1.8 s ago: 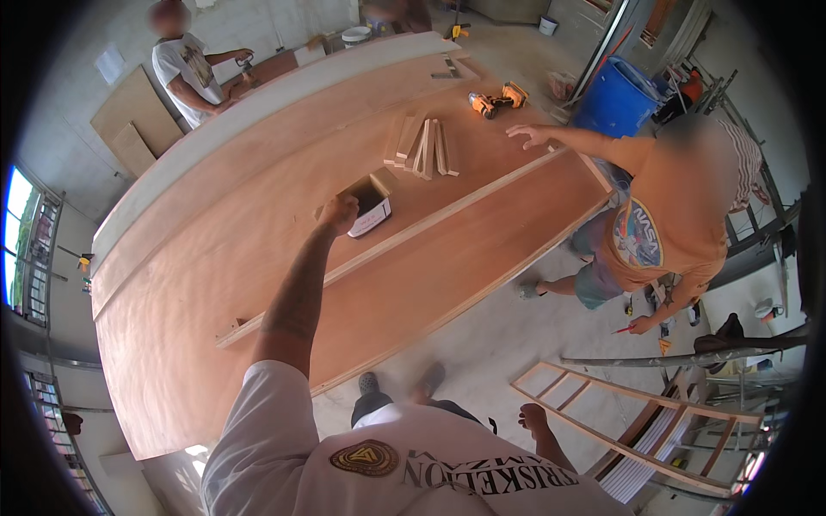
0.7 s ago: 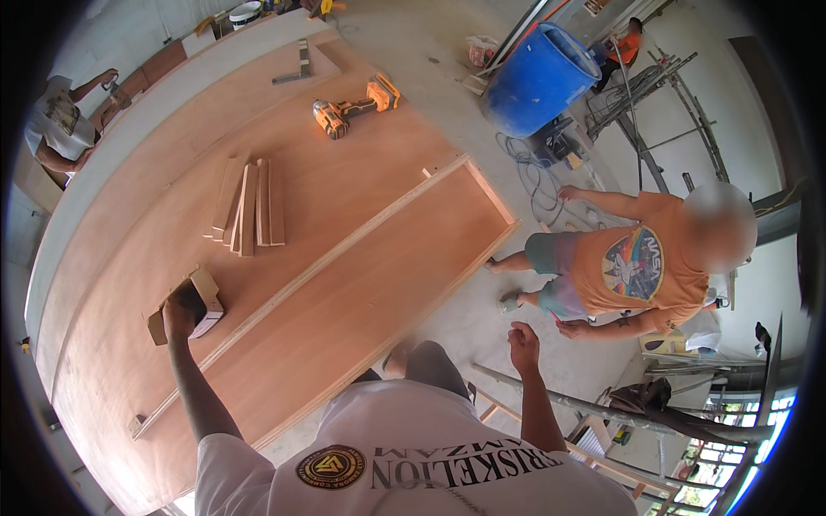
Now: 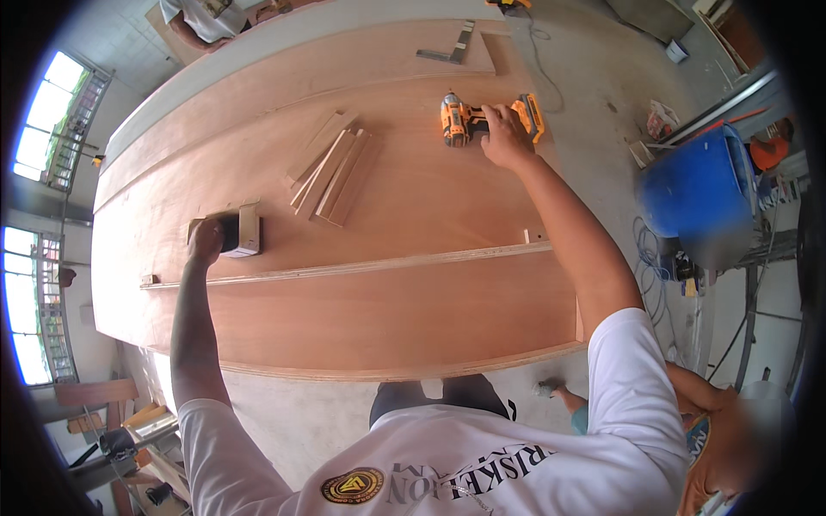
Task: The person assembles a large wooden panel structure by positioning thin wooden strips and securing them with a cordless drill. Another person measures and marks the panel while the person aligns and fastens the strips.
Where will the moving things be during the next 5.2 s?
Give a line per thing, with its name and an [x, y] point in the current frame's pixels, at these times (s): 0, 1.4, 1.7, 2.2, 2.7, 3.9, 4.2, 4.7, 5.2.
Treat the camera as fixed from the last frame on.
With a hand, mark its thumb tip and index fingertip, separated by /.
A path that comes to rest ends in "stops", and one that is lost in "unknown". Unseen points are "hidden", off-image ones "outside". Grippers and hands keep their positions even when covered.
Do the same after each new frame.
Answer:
orange cordless drill: [488, 120] [542, 438] [558, 437] [577, 419] [572, 428] [573, 418] [565, 420] [569, 417] [562, 421]
short wooden strip: [580, 316] [580, 316] [580, 316] [580, 316] [575, 291] [566, 295] stops
left hand: [216, 232]/[217, 230] [547, 377]/[546, 376] [575, 387]/[573, 385] [568, 380]/[572, 358] [550, 305]/[571, 303] [549, 303]/[566, 311] [552, 301]/[570, 307] [565, 314]/[584, 310] [544, 354]/[552, 343]
right hand: [486, 133]/[486, 105] [517, 442]/[535, 426] [535, 440]/[551, 422] [556, 430]/[573, 408] [559, 428]/[569, 413] [580, 413]/[574, 392] [574, 412]/[564, 395] [577, 408]/[572, 390] [557, 414]/[560, 397]

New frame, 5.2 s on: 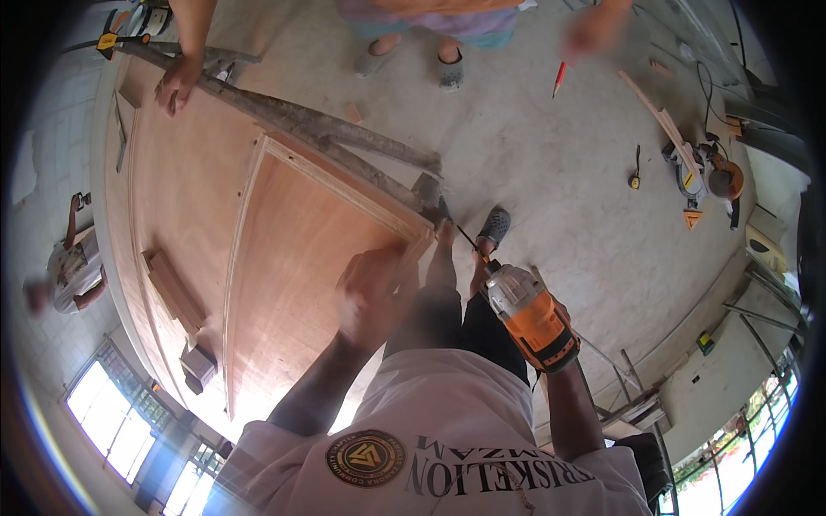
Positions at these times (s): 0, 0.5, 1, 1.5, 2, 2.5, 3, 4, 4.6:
orange cordless drill: [532, 317] [533, 317] [532, 318] [535, 316] [534, 308] [547, 308] [542, 309] [540, 303] [540, 290]
left hand: [411, 268]/[403, 254] [409, 266]/[403, 254] [412, 266]/[406, 255] [413, 263]/[407, 255] [411, 256]/[402, 238] [412, 242]/[391, 216] [424, 235]/[401, 197] [417, 213]/[411, 200] [414, 210]/[410, 199]
right hand: [517, 312]/[516, 276] [505, 317]/[515, 279] [513, 313]/[516, 279] [520, 310]/[516, 282] [519, 321]/[522, 298] [525, 321]/[531, 308] [518, 326]/[523, 312] [516, 317]/[521, 291] [518, 307]/[525, 282]

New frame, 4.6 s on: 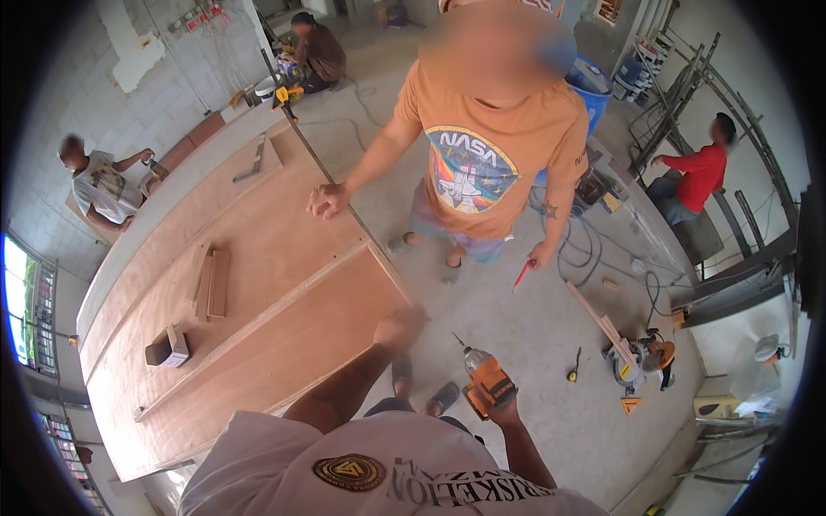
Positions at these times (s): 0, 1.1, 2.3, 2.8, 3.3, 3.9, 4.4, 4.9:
orange cordless drill: [488, 382] [487, 390] [489, 394] [487, 394] [487, 395] [488, 392] [474, 391] [468, 390]
left hand: [422, 323]/[422, 316] [425, 319]/[424, 312] [426, 319]/[426, 313] [430, 318]/[431, 297] [433, 319]/[431, 301] [432, 319]/[430, 301] [423, 314]/[421, 297] [416, 311]/[415, 292]

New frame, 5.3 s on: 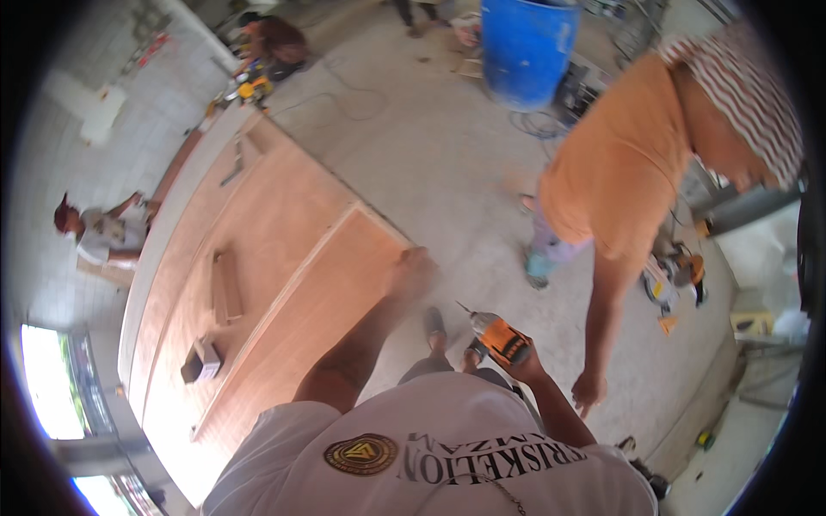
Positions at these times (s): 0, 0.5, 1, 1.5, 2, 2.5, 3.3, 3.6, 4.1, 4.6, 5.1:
orange cordless drill: [498, 339] [515, 327] [500, 326] [455, 360] [457, 382] [431, 377] [421, 389] [428, 394] [427, 395] [476, 425] [485, 429]
short wooden strip: [390, 230] [388, 233] [229, 294] [229, 283] hidden hidden hidden hidden hidden hidden hidden
bundle of short wooden strips: [225, 286] [225, 286] [225, 286] [225, 281] [239, 272] [233, 276] [231, 271] [220, 267] [218, 273] [222, 296] [230, 308]
left hand: [433, 267]/[428, 252] [384, 255]/[380, 246] [241, 317]/[229, 310] [238, 289]/[208, 290] [252, 279]/[221, 266] [254, 283]/[223, 271] [243, 288]/[220, 271] [222, 283]/[201, 261] [230, 290]/[192, 272] [226, 315]/[206, 301] [235, 331]/[217, 322]
right hand: [489, 358]/[493, 332] [507, 341]/[511, 324] [490, 342]/[495, 324] [444, 373]/[452, 356] [447, 393]/[455, 378] [420, 390]/[428, 375] [406, 397]/[415, 385] [411, 402]/[418, 383] [413, 404]/[419, 394] [464, 438]/[474, 422] [474, 441]/[478, 426]

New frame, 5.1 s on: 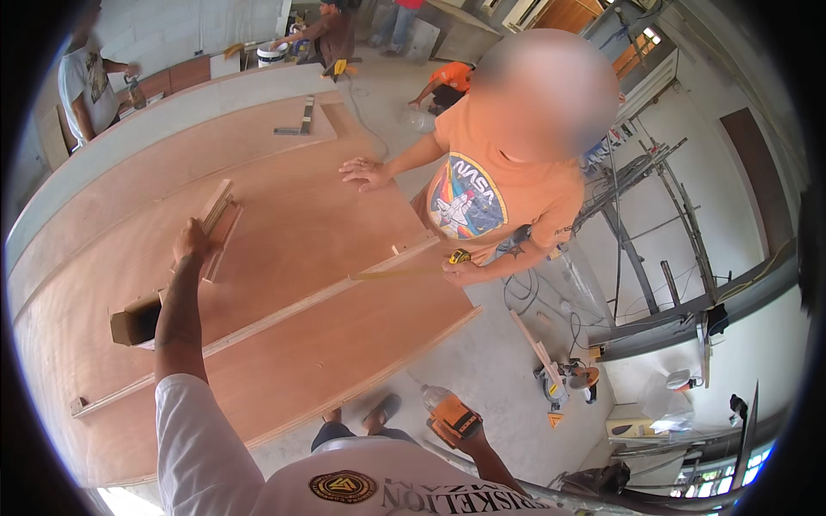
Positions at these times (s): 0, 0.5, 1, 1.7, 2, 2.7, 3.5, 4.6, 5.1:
orange cordless drill: [450, 415] [456, 416] [456, 414] [455, 416] [455, 419] [452, 419] [341, 357] [295, 365] [295, 365]
bundle of short wooden strips: [217, 226] [222, 228] [221, 230] [225, 230] [228, 230] [217, 236] [225, 242] [226, 251] [247, 252]
left hand: [216, 247]/[199, 227] [233, 252]/[204, 222] [234, 257]/[199, 225] [236, 253]/[213, 217] [243, 247]/[204, 217] [222, 241]/[201, 233] [232, 242]/[211, 236] [227, 253]/[202, 244] [251, 260]/[231, 251]
right hand: [438, 428]/[442, 414] [443, 430]/[450, 418] [442, 428]/[449, 414] [441, 429]/[449, 414] [441, 431]/[447, 414] [438, 427]/[444, 413] [345, 379]/[316, 355] [239, 255]/[247, 260] [247, 245]/[247, 247]

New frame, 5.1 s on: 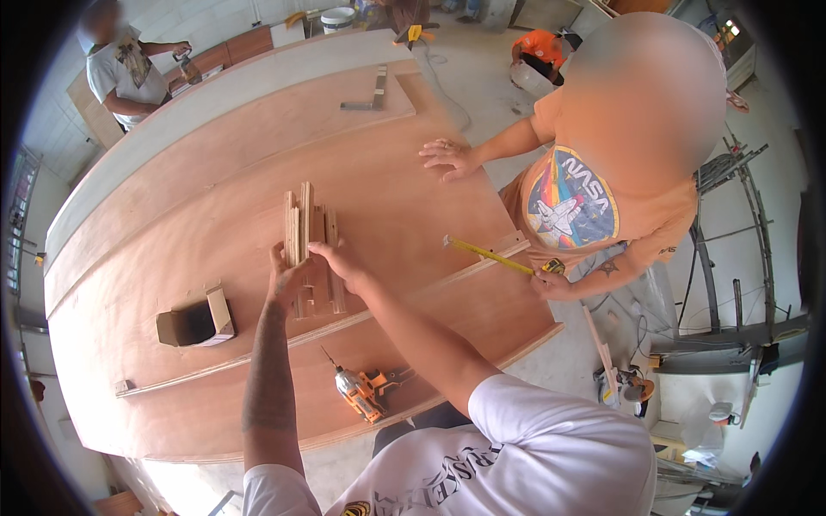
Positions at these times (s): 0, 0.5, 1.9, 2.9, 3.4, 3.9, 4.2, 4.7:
bundle of short wooden strips: [310, 248] [302, 231] [174, 407] [108, 453] [84, 446] hidden hidden hidden
small bunch of wooden strips: hidden hidden hidden [81, 420] [69, 403] [65, 390] [64, 383] [58, 362]
left hand: [314, 257]/[292, 244] [331, 281]/[284, 234] [171, 413]/[164, 397] [104, 459]/[106, 442] unknown
right hand: [309, 242]/[310, 242] [311, 283]/[320, 216] [168, 396]/[172, 388] [72, 410]/[84, 424] [63, 392]/[67, 400] [61, 380]/[62, 385] [60, 376]/[62, 378] [57, 362]/[57, 354]

